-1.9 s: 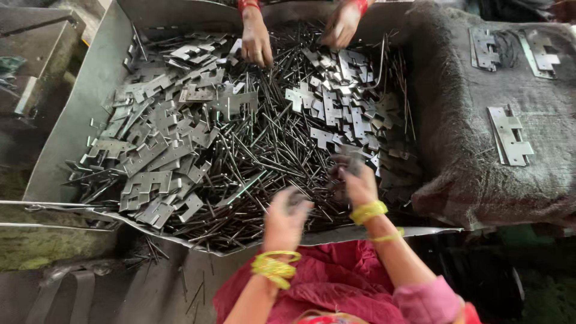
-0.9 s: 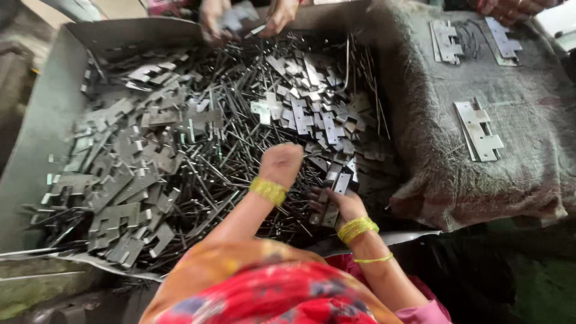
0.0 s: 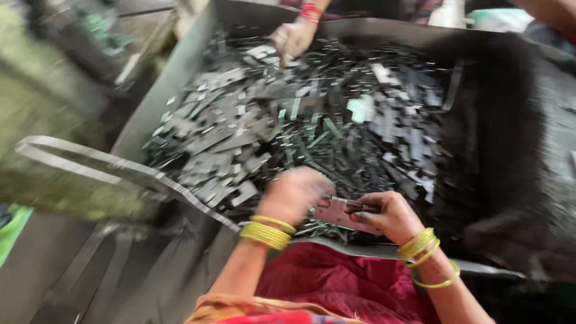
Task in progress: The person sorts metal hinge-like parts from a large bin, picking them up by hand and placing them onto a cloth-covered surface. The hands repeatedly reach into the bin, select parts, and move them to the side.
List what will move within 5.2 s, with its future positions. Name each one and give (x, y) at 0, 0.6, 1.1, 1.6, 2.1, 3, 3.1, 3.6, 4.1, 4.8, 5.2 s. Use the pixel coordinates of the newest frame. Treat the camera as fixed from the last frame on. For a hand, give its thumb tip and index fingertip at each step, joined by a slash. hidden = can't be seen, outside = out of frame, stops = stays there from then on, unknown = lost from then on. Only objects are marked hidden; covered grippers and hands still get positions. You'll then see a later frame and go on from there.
notched steel hinge: (347, 214) outside outside stops
notched steel hinge: hidden hidden hidden (381, 173) (442, 226) (368, 188) (360, 202) (462, 173) outside outside hidden
notched steel hinge: hidden hidden hidden hidden hidden hidden hidden hidden hidden (382, 188) (464, 200)
left hand: (318, 191)/(319, 189) (312, 173)/(306, 159) (399, 177)/(398, 172) (362, 174)/(359, 172) (432, 165)/(417, 163) (350, 205)/(351, 203) (339, 209)/(341, 203) unknown
right hand: (358, 216)/(355, 208) outside (402, 192)/(402, 172) (390, 180)/(391, 177) (452, 208)/(443, 201) (370, 186)/(379, 169) (377, 192)/(400, 161) (477, 190)/(482, 183) (454, 190)/(439, 197) (391, 200)/(393, 199) (450, 198)/(451, 198)

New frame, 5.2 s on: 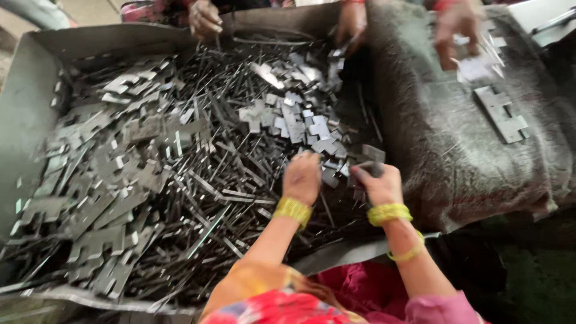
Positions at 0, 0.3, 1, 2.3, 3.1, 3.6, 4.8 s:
notched steel hinge: (369, 164) (375, 191) (283, 213) (464, 128) hidden hidden hidden
notched steel hinge: hidden hidden hidden hidden (332, 156) (354, 192) (335, 171)
left hand: (316, 167)/(318, 161) (330, 156)/(332, 153) (269, 230)/(260, 218) (161, 179)/(156, 156) (287, 160)/(285, 157) (313, 147)/(311, 151) (172, 150)/(153, 153)
right hand: (354, 171)/(355, 170) (373, 175)/(365, 168) (283, 198)/(276, 196) (384, 152)/(386, 136) (321, 156)/(324, 157) (353, 182)/(345, 177) (346, 178)/(349, 179)

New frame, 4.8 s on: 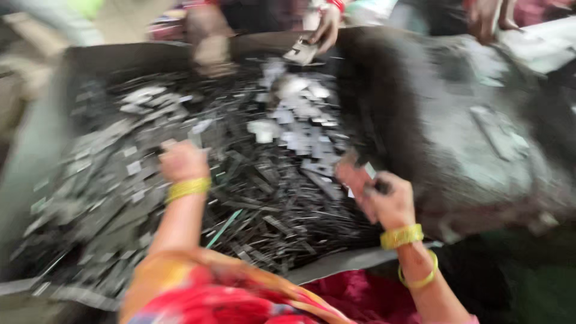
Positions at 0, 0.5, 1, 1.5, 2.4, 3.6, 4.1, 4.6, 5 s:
notched steel hinge: (357, 180) (482, 146) hidden hidden hidden hidden hidden hidden hidden
notched steel hinge: hidden hidden hidden (419, 211) (329, 228) (483, 153) (483, 153) (483, 153) hidden
notched steel hinge: hidden hidden hidden hidden hidden hidden hidden (421, 158) (427, 196)
flat notched hinge leaf: hidden (258, 180) (252, 195) (257, 192) (257, 192) hidden hidden hidden hidden
left hand: (205, 151)/(187, 153) (247, 182)/(246, 182) (269, 201)/(263, 196) (366, 183)/(358, 172) (337, 198)/(337, 184) (269, 192)/(263, 185) (268, 204)/(263, 205) (345, 168)/(344, 174) (364, 179)/(362, 172)
right hand: (367, 189)/(370, 190) (365, 190)/(369, 162) (334, 205)/(340, 202) (424, 188)/(418, 184) (332, 217)/(324, 212) (420, 170)/(419, 167) (332, 188)/(337, 186) (392, 173)/(392, 173) (395, 197)/(393, 191)

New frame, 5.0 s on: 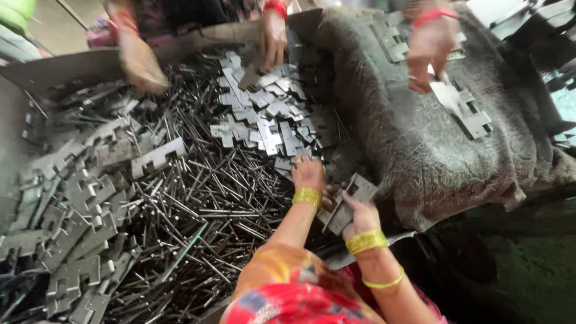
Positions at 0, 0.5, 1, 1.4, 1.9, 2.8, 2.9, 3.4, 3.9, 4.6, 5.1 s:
notched steel hinge: (348, 204) (293, 229) (171, 289) (310, 156) (358, 136) (358, 136) hidden hidden hidden hidden hidden
notched steel hinge: hidden hidden hidden hidden hidden hidden hidden (325, 208) (303, 218) (230, 261) (337, 156)
left hand: (319, 176)/(316, 169) (294, 210)/(291, 202) (244, 241)/(246, 227) (163, 161)/(150, 168) (228, 180)/(228, 180) (257, 149)/(258, 147) (261, 151)/(262, 147) (283, 161)/(284, 150) (269, 222)/(259, 199) (198, 291)/(200, 279) (100, 281)/(101, 284)
right hand: (346, 192)/(344, 186) (314, 194)/(304, 195) (268, 232)/(259, 217) (347, 167)/(353, 157) (300, 168)/(295, 168) (272, 202)/(281, 195) (284, 199)/(291, 191) (322, 193)/(314, 195) (313, 196)/(299, 197) (213, 269)/(198, 251) (343, 173)/(345, 166)

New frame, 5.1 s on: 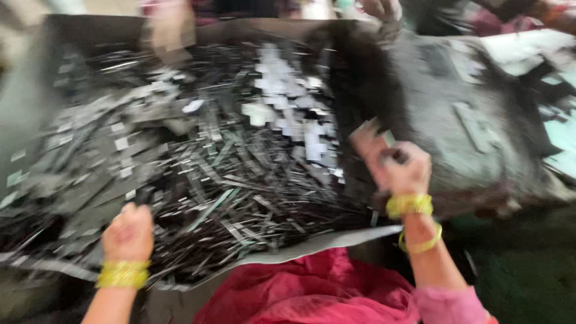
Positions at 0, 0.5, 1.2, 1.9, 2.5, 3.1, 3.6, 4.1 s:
notched steel hinge: (373, 148) (452, 150) (467, 141) (467, 141) hidden hidden hidden hidden
notched steel hinge: hidden hidden hidden (388, 179) (362, 182) (332, 185) (277, 223) (437, 131)
left hand: (145, 214)/(145, 217) (140, 217)/(142, 217) (270, 186)/(263, 170) (335, 152)/(337, 145) (239, 194)/(231, 178) (319, 202)/(313, 185) (269, 225)/(272, 207) (127, 238)/(126, 245)
right hand: (388, 158)/(390, 152) (402, 154)/(416, 138) (299, 172)/(303, 171) (390, 165)/(378, 169) (285, 187)/(295, 182) (334, 166)/(320, 170) (295, 209)/(286, 185) (433, 135)/(443, 127)

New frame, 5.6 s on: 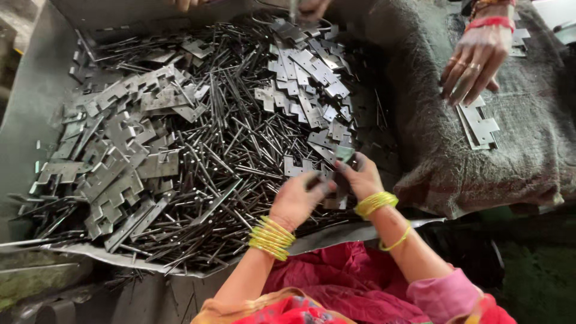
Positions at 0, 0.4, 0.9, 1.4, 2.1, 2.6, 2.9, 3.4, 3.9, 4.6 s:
notched steel hinge: (342, 167) (349, 173) (353, 166) (393, 146) (377, 186) (365, 180) (369, 165) (494, 104) stops
left hand: (330, 186)/(320, 182) (332, 176)/(339, 162) (279, 170)/(279, 161) (341, 171)/(341, 160) (292, 154)/(296, 137) (341, 191)/(335, 181) (338, 173)/(340, 162) (313, 155)/(314, 156) (298, 158)/(296, 152) (368, 151)/(366, 145)
right hand: (337, 159)/(338, 155) (373, 151)/(340, 164) (340, 178)/(339, 176) (385, 164)/(387, 162) (361, 175)/(358, 170) (348, 166)/(341, 159) (365, 176)/(363, 156) (468, 116)/(478, 111) (345, 163)/(341, 162) (459, 132)/(452, 132)

